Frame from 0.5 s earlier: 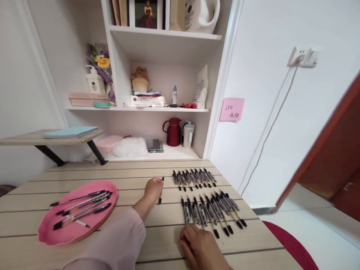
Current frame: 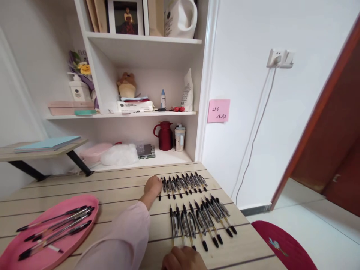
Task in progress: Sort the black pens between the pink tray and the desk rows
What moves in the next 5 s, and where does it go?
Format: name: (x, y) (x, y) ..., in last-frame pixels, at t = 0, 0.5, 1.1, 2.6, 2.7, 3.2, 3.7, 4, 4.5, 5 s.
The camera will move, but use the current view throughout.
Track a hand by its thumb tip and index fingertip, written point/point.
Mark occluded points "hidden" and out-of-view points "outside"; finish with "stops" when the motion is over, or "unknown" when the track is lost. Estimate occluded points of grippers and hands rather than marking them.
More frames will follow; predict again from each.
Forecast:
black gel pen: (52, 219) (52, 219) (52, 219) (157, 242) (156, 240) (155, 242) (154, 245) (153, 247) (152, 247) (150, 238)
clear and black pen cap: hidden hidden hidden (166, 217) (167, 215) (180, 205) (172, 213) (172, 214) (172, 214) (175, 210)
left hand: (161, 181)/(159, 178) (163, 181)/(162, 178) (130, 186)/(133, 184) (163, 236)/(162, 240) (162, 233)/(164, 241) (159, 232)/(166, 222) (164, 230)/(163, 231) (162, 226)/(164, 232) (161, 227)/(162, 232) (154, 221)/(159, 222)

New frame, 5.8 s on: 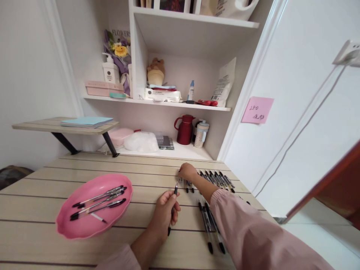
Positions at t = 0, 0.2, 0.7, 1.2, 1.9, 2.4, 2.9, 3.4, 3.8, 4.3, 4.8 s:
right hand: (181, 176)/(180, 173) (181, 176)/(181, 172) (183, 176)/(182, 172) (178, 171)/(180, 174) (172, 179)/(176, 186) (171, 183)/(173, 186) (172, 178)/(171, 181) (187, 179)/(187, 180) (188, 184)/(184, 185) stops

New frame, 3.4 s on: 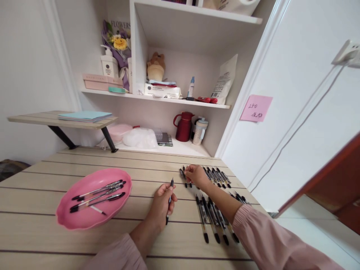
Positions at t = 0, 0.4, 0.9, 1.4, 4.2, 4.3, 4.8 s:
black gel pen: (169, 201) (170, 201) (169, 202) (169, 201) (181, 175) stops
black gel pen: (97, 191) (97, 191) (97, 191) (97, 191) (99, 182) (112, 182) (195, 222)
clear and black pen cap: hidden hidden hidden hidden (111, 175) (125, 169) (201, 208)
left hand: (175, 187)/(174, 190) (175, 187)/(174, 190) (174, 187)/(174, 190) (175, 188)/(174, 190) (101, 182)/(100, 190) (117, 186)/(116, 189) (200, 225)/(198, 218)

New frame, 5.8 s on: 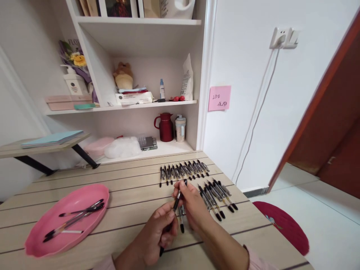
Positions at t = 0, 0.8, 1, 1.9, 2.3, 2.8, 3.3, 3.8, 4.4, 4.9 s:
black gel pen: (171, 220) (149, 218) (148, 219) (150, 218) (154, 222) (157, 225) (158, 226) (158, 226) (159, 226) (161, 219)
clear and black pen cap: (183, 187) (172, 197) (166, 202) (172, 198) (175, 208) stops
left hand: (176, 211)/(181, 206) (152, 207)/(156, 198) (152, 207)/(155, 197) (157, 207)/(159, 197) (161, 210)/(165, 203) (165, 211)/(167, 211) (165, 212)/(168, 213) (165, 212)/(168, 214) (166, 214)/(170, 211) (165, 206)/(168, 205)
right hand: (183, 181)/(176, 186) (169, 206)/(171, 199) (167, 210)/(168, 202) (170, 204)/(171, 198) (179, 180)/(178, 186) (161, 194)/(167, 197) (164, 194)/(166, 199) (164, 193)/(167, 201) (170, 188)/(169, 189) (173, 196)/(174, 197)

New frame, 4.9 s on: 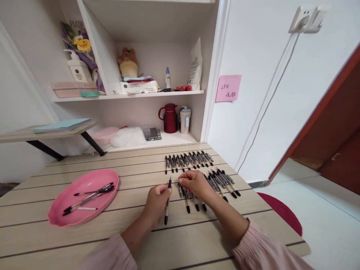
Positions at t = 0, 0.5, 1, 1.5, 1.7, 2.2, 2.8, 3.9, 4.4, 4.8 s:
black gel pen: (168, 201) (174, 196) (175, 197) (175, 196) (179, 194) stops
black gel pen: (88, 200) (88, 200) (88, 200) (88, 200) (88, 200) (88, 200) (88, 200) (88, 200) (88, 200) (117, 198)
left hand: (172, 189)/(174, 189) (175, 187)/(174, 179) (177, 187)/(175, 179) (176, 188)/(177, 186) (176, 187)/(177, 184) (176, 183)/(177, 181) (177, 183)/(178, 180) (168, 177)/(167, 175) unknown
right hand: (179, 181)/(180, 182) (184, 201)/(181, 198) (183, 198)/(179, 196) (189, 200)/(188, 203) (190, 195)/(191, 198) (198, 201)/(196, 205) (197, 210)/(196, 215) (204, 226)/(202, 233) (207, 230)/(208, 239) (207, 231)/(208, 240)

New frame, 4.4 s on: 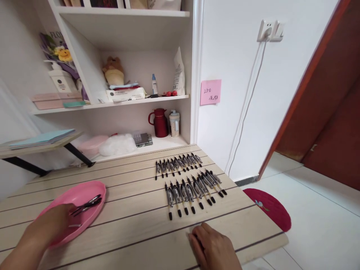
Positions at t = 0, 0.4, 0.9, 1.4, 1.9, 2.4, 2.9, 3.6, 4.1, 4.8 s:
black gel pen: (76, 211) (105, 208) (147, 203) (168, 207) (166, 207) (164, 213) (165, 208) stops
right hand: (194, 235)/(195, 244) (195, 236)/(196, 244) (185, 207)/(187, 218) (167, 186)/(173, 192) (165, 191)/(172, 191) (168, 191)/(167, 188) (166, 191)/(168, 190) (170, 191)/(165, 188) (169, 191)/(165, 187) (169, 190)/(164, 185)

